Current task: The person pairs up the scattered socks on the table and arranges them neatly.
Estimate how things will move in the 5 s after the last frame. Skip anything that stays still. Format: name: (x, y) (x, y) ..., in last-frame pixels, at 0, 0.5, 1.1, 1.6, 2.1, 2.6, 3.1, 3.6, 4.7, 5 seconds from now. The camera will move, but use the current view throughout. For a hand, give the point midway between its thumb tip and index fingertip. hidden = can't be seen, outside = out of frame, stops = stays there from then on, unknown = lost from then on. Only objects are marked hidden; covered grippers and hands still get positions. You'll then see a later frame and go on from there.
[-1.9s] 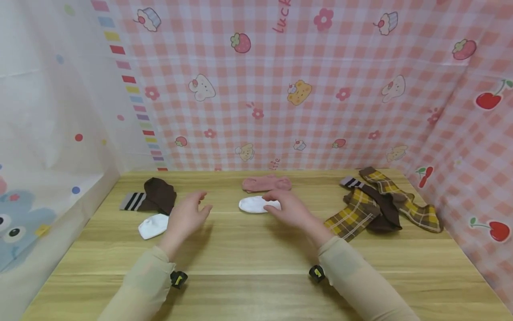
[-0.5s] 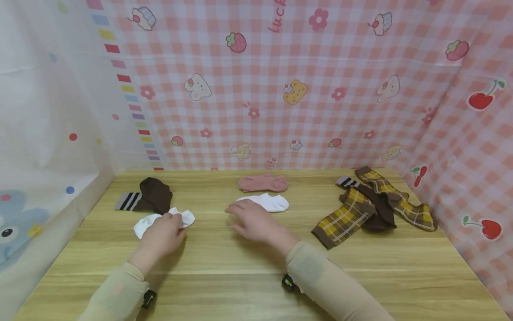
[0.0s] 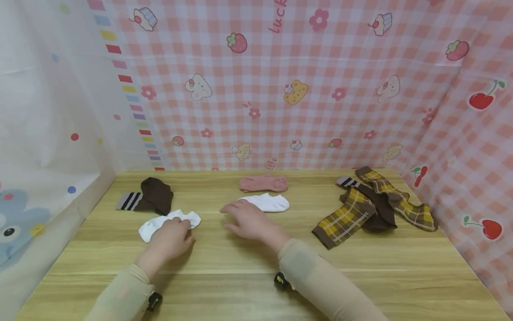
white ankle sock: (166, 221) (181, 224) (192, 227) (184, 231) (184, 231) (184, 230) (185, 232) (186, 235) (191, 237) (195, 223)
left hand: (194, 233) (204, 237) (190, 217) (166, 212) (162, 216) (160, 222) (163, 228) (167, 233) (167, 238) (169, 223)
right hand: (224, 215) (219, 214) (216, 213) (211, 216) (212, 214) (213, 220) (213, 221) (211, 222) (215, 221) (222, 213)

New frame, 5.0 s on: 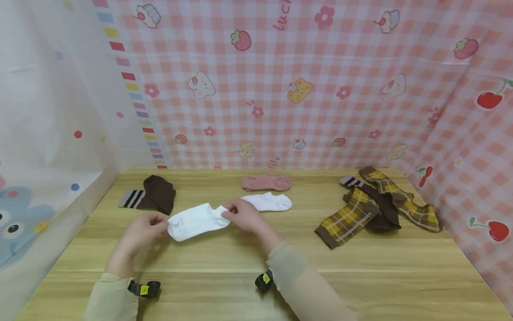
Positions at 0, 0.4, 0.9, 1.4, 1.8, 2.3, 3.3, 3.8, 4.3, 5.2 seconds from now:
white ankle sock: (197, 222) (206, 213) (230, 209) (250, 201) (261, 192) (266, 191) (265, 199) stops
left hand: (171, 221) (178, 208) (203, 205) (222, 197) (234, 185) (241, 182) (240, 195) (241, 190) (252, 210) (252, 218)
right hand: (224, 212) (235, 205) (258, 204) (276, 197) (287, 189) (289, 188) (287, 196) (286, 192) (273, 205) (275, 211)

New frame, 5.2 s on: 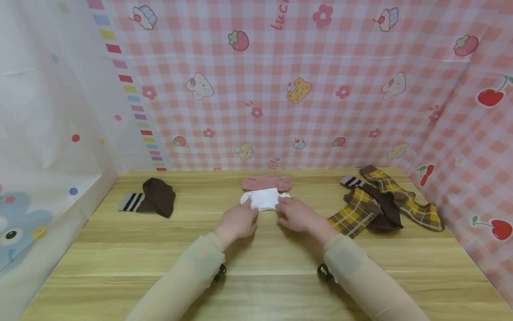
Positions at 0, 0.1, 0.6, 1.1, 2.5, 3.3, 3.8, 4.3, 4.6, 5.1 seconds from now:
white ankle sock: (265, 198) (265, 196) (266, 187) stops
white ankle sock: (266, 209) (267, 207) (267, 197) (268, 199) hidden hidden hidden hidden hidden hidden
left hand: (252, 219) (252, 217) (254, 207) (255, 209) (247, 198) (251, 203) (259, 207) (269, 213) (277, 218) (286, 223)
right hand: (275, 212) (275, 209) (276, 200) (278, 201) (287, 196) (315, 193) (332, 197) (338, 210) (358, 208) (375, 212)

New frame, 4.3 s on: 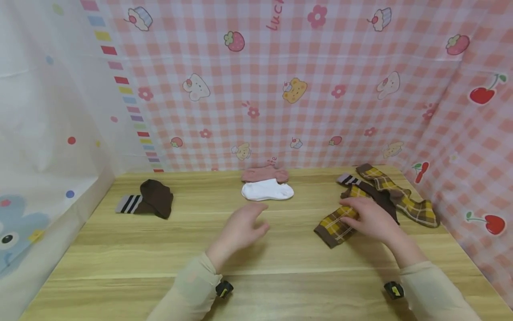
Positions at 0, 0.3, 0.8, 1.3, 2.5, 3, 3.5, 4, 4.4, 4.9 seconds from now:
brown sock with striped gray cuff: (383, 199) (383, 199) (383, 199) (384, 204) (389, 181) (350, 202) (337, 220) stops
left hand: (266, 212) (275, 217) (284, 222) (293, 226) (299, 220) (286, 206) (284, 206) (290, 201) (290, 198) (289, 195)
right hand: (335, 208) (355, 206) (372, 210) (372, 224) (394, 158) (338, 181) (313, 198) (324, 193) (338, 189) (355, 184)

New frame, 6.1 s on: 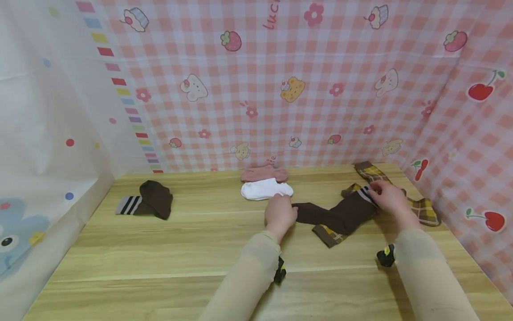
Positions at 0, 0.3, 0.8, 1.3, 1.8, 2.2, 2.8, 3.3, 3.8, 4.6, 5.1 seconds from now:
brown sock with striped gray cuff: (339, 217) (339, 216) (339, 217) (339, 217) (327, 210) (311, 206) (289, 217) (277, 218) (273, 218) (270, 218) (268, 219)
left hand: (290, 204) (290, 206) (290, 206) (295, 202) (280, 197) (264, 192) (247, 195) (237, 198) (233, 201) (232, 199) (230, 198)
right hand: (363, 185) (361, 187) (363, 190) (366, 186) (362, 182) (349, 182) (324, 188) (313, 192) (307, 192) stops

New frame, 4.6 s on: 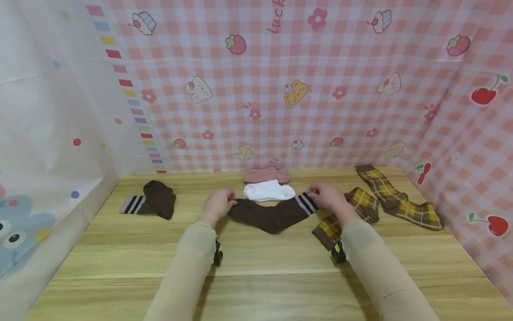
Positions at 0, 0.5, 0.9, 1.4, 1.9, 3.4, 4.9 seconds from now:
brown sock with striped gray cuff: (155, 200) (155, 200) (155, 200) (155, 200) (155, 200) (148, 206) (196, 230)
left hand: (235, 199) (233, 198) (227, 196) (212, 189) (192, 192) (178, 193) (187, 218)
right hand: (305, 191) (306, 192) (306, 188) (289, 183) (272, 184) (238, 201) (238, 201)

